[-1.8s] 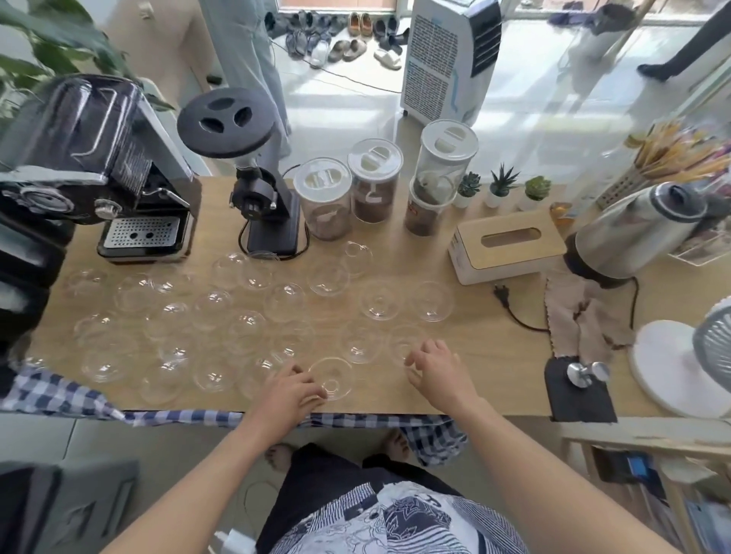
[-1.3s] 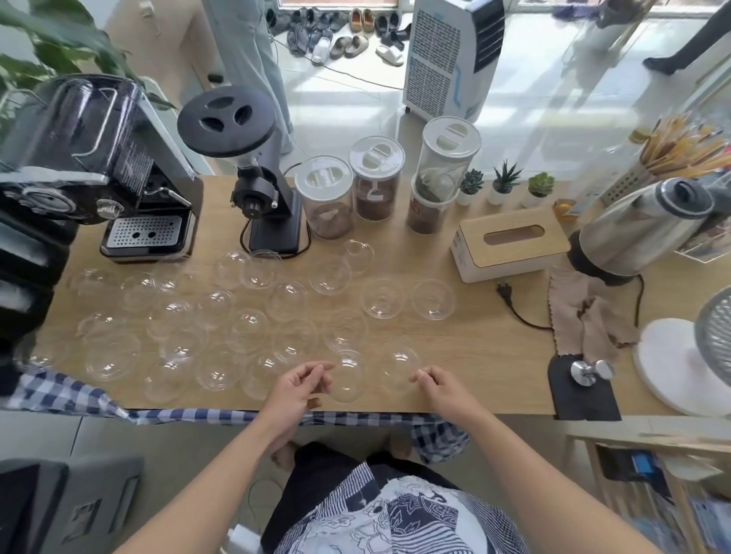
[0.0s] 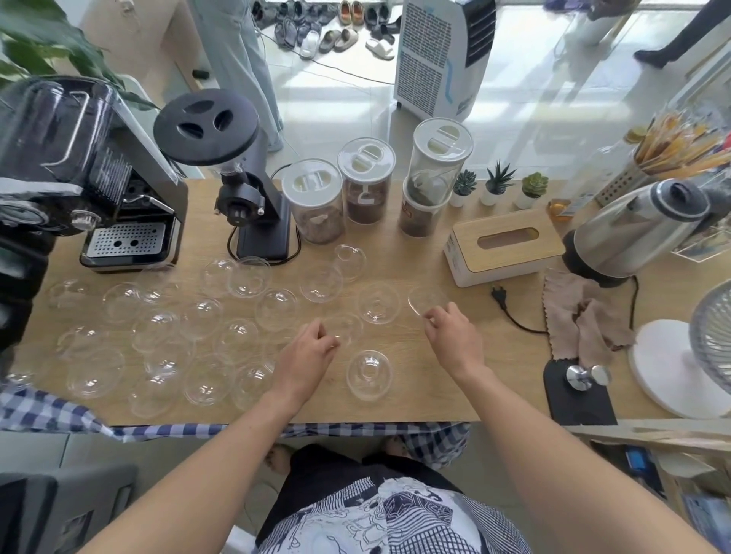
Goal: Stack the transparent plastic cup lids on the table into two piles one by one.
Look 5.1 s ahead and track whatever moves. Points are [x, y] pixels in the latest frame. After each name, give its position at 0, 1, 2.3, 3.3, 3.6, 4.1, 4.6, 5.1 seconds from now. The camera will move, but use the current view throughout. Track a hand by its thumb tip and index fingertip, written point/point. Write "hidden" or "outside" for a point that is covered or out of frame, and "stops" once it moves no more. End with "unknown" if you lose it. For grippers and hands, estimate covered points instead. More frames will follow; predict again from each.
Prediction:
clear plastic dome lid: [343, 331] [358, 362] [359, 361] [359, 361] hidden hidden hidden hidden
clear plastic dome lid: [427, 302] [375, 372] hidden hidden hidden hidden hidden hidden
clear plastic dome lid: [378, 304] [378, 304] [378, 304] [379, 309] [374, 348] [356, 361] hidden hidden
clear plastic dome lid: [282, 348] [282, 348] [277, 353] [310, 324] [333, 328] [353, 356] [340, 355] [319, 345]
left hand: [337, 350]/[332, 348] [334, 364]/[341, 362] [315, 352]/[314, 355] [290, 338]/[295, 338] [304, 344]/[316, 341] [320, 361]/[328, 354] [318, 352]/[311, 344] [254, 352]/[258, 346]
right hand: [429, 318]/[429, 319] [398, 370]/[390, 382] [386, 333]/[387, 314] [402, 310]/[395, 322] [399, 350]/[391, 363] [385, 350]/[385, 369] [350, 351]/[361, 345] [331, 373]/[336, 370]

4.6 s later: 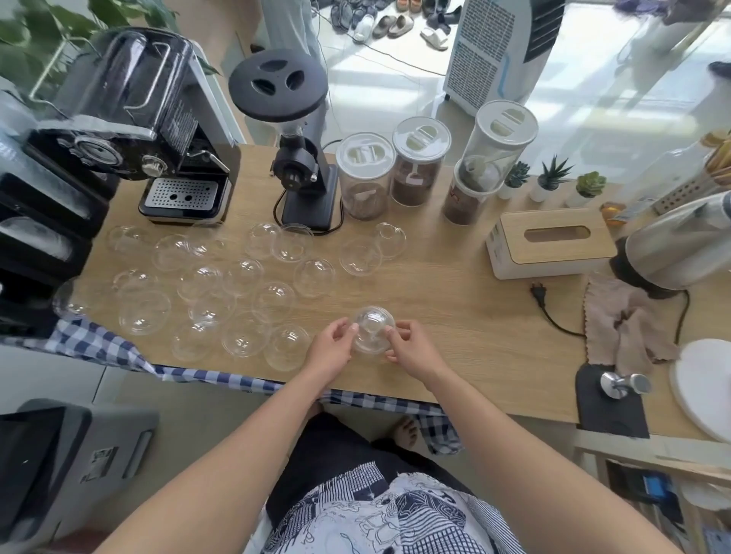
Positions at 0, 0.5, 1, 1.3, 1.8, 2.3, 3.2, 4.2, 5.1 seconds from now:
clear plastic dome lid: [372, 329] [354, 316] [354, 316] [354, 316] hidden hidden hidden hidden hidden
clear plastic dome lid: [288, 346] [287, 346] [286, 345] [291, 338] [350, 310] [353, 304] hidden hidden hidden
clear plastic dome lid: [244, 335] [247, 335] [249, 335] [252, 325] [272, 294] [307, 300] [346, 309] [343, 309] hidden
clear plastic dome lid: [274, 302] [274, 302] [274, 302] [274, 302] [274, 302] [274, 302] [274, 302] [283, 304] [308, 287]
clear plastic dome lid: [360, 256] [360, 256] [360, 256] [360, 256] [360, 256] [360, 256] [360, 256] [359, 257] [341, 308]
left hand: [354, 321]/[347, 314] [294, 312]/[298, 307] [253, 361]/[263, 303] [257, 342]/[269, 289] [282, 320]/[284, 269] [318, 326]/[315, 278] [346, 326]/[344, 281] [285, 328]/[278, 287] [310, 296]/[306, 264]
right hand: [385, 324]/[395, 322] [364, 344]/[368, 342] [269, 375]/[301, 331] [277, 358]/[308, 326] [330, 324]/[369, 296] [341, 327]/[366, 284] [358, 300]/[366, 300] [362, 276]/[361, 275] [361, 315]/[349, 323]

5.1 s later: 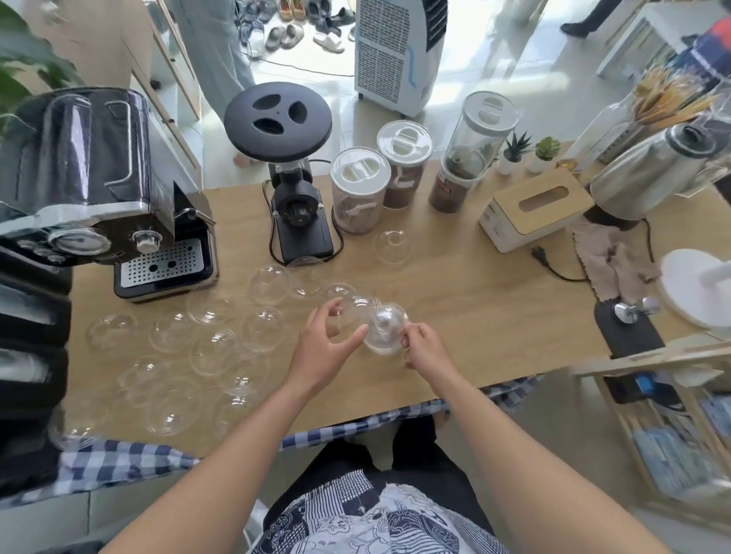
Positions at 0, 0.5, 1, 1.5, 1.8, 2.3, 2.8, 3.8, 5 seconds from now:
clear plastic dome lid: [354, 318] [379, 328] [374, 330] [375, 321] [376, 320] [376, 320] [376, 320] hidden hidden
clear plastic dome lid: [338, 300] [338, 300] [338, 300] [338, 300] [339, 297] [340, 303] [338, 292] [377, 322] [366, 317]
clear plastic dome lid: [393, 247] [393, 247] [393, 247] [393, 247] [393, 247] [390, 244] [393, 248] [381, 320] hidden
left hand: [368, 325]/[344, 295] [385, 341]/[363, 301] [376, 350]/[367, 306] [378, 334]/[364, 295] [341, 313]/[336, 284] [340, 321]/[341, 276] [351, 305]/[333, 264] [385, 353]/[357, 302] [371, 343]/[347, 309]
right hand: [408, 327]/[399, 338] [407, 323]/[411, 332] [393, 321]/[397, 321] [403, 311]/[403, 313] [407, 277]/[422, 268] [389, 262]/[403, 235] [385, 265]/[407, 237] [377, 345]/[398, 300] [364, 340]/[374, 290]

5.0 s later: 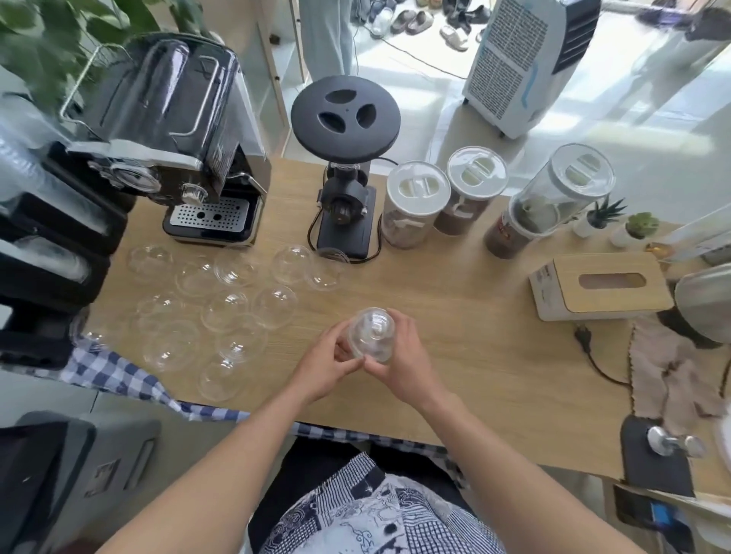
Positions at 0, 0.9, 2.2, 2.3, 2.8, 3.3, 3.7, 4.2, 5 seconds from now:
clear plastic dome lid: [372, 332] [356, 338] [350, 342] [354, 338] stops
clear plastic dome lid: [219, 380] [219, 380] [219, 380] [219, 380] [214, 378] [207, 375] [192, 373] [192, 373] hidden
clear plastic dome lid: [240, 343] [240, 343] [240, 343] [240, 343] [240, 343] [243, 346] [248, 320] [233, 359] hidden
clear plastic dome lid: [171, 345] [171, 345] [171, 345] [171, 345] [171, 345] [171, 345] [171, 345] [149, 344] [216, 355]
left hand: [365, 361]/[356, 319] [348, 361]/[347, 313] [342, 367]/[342, 319] [340, 364]/[338, 313] [234, 355]/[220, 343] [223, 397]/[212, 348] [210, 377]/[200, 349] [160, 357]/[165, 354] [194, 324]/[196, 321]
right hand: [356, 358]/[388, 312] [342, 354]/[384, 321] [331, 363]/[369, 322] [334, 359]/[372, 318] [285, 332]/[293, 301] [262, 352]/[260, 344] [254, 326]/[250, 341] [244, 355]/[246, 370] [283, 322]/[293, 305]

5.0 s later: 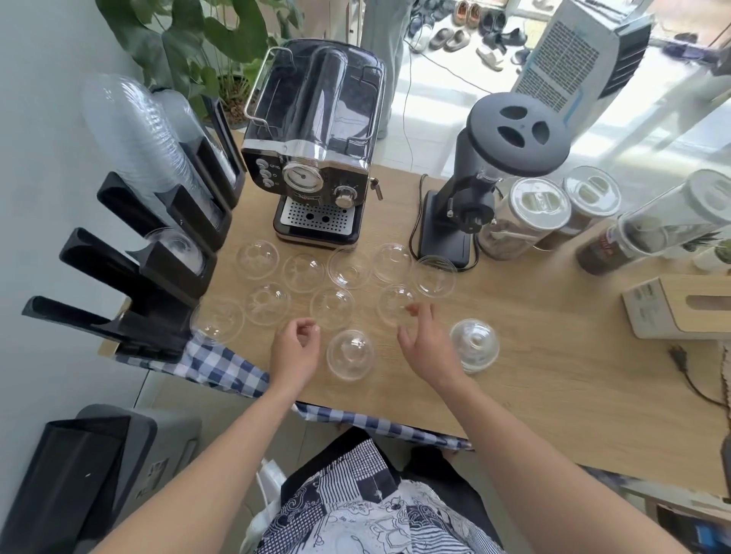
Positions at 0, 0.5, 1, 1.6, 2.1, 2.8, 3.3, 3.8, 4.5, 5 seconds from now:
clear plastic dome lid: [397, 305] [390, 320] [394, 309] [373, 335] hidden hidden hidden hidden hidden hidden
clear plastic dome lid: [332, 307] [335, 310] [338, 314] [364, 345] [373, 345] [373, 345] [373, 345] hidden hidden hidden
clear plastic dome lid: [435, 275] [435, 275] [435, 275] [435, 275] [435, 275] [428, 283] [388, 333] [381, 343] hidden hidden
clear plastic dome lid: [218, 319] [218, 319] [218, 319] [218, 319] [218, 319] [211, 323] [343, 310] [377, 338] stops
left hand: [315, 324]/[313, 321] [345, 329]/[323, 288] [346, 336]/[320, 299] [370, 372]/[353, 325] [285, 312]/[268, 302] [230, 328]/[231, 327] [319, 315]/[328, 303] [351, 330]/[357, 325] [362, 325]/[359, 323] [286, 297]/[257, 288]
right hand: [404, 327]/[409, 309] [392, 339]/[400, 304] [385, 326]/[410, 295] [372, 360]/[384, 316] [397, 307]/[406, 296] [414, 295]/[415, 293] [403, 316]/[411, 324] [404, 322]/[411, 332] [385, 323]/[397, 324] [375, 301]/[382, 290]

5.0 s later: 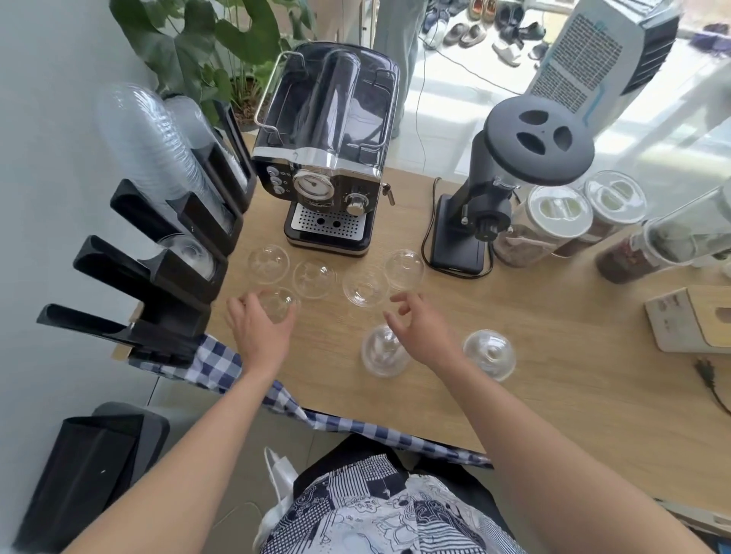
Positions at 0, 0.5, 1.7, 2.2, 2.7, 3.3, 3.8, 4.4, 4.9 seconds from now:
clear plastic dome lid: [278, 305] [285, 313] [380, 333] [380, 339] [382, 339] [383, 325] stops
clear plastic dome lid: [364, 286] [364, 286] [389, 353] hidden hidden hidden hidden hidden hidden
clear plastic dome lid: [404, 268] [404, 268] [404, 268] [404, 268] [404, 268] [404, 268] [404, 269] [404, 276] [385, 307]
left hand: [298, 305]/[269, 295] [304, 326]/[267, 301] [400, 342]/[372, 307] [397, 364]/[374, 314] [398, 365]/[373, 318] [401, 347]/[368, 295] [331, 291]/[304, 254] [339, 300]/[319, 264] [338, 297]/[303, 271]
right hand: [387, 310]/[394, 299] [375, 311]/[375, 301] [415, 340]/[410, 346] [405, 349]/[408, 345] [404, 338]/[403, 332] [400, 310]/[402, 308] [401, 282]/[417, 251] [393, 294]/[422, 264] [379, 328]/[399, 286]

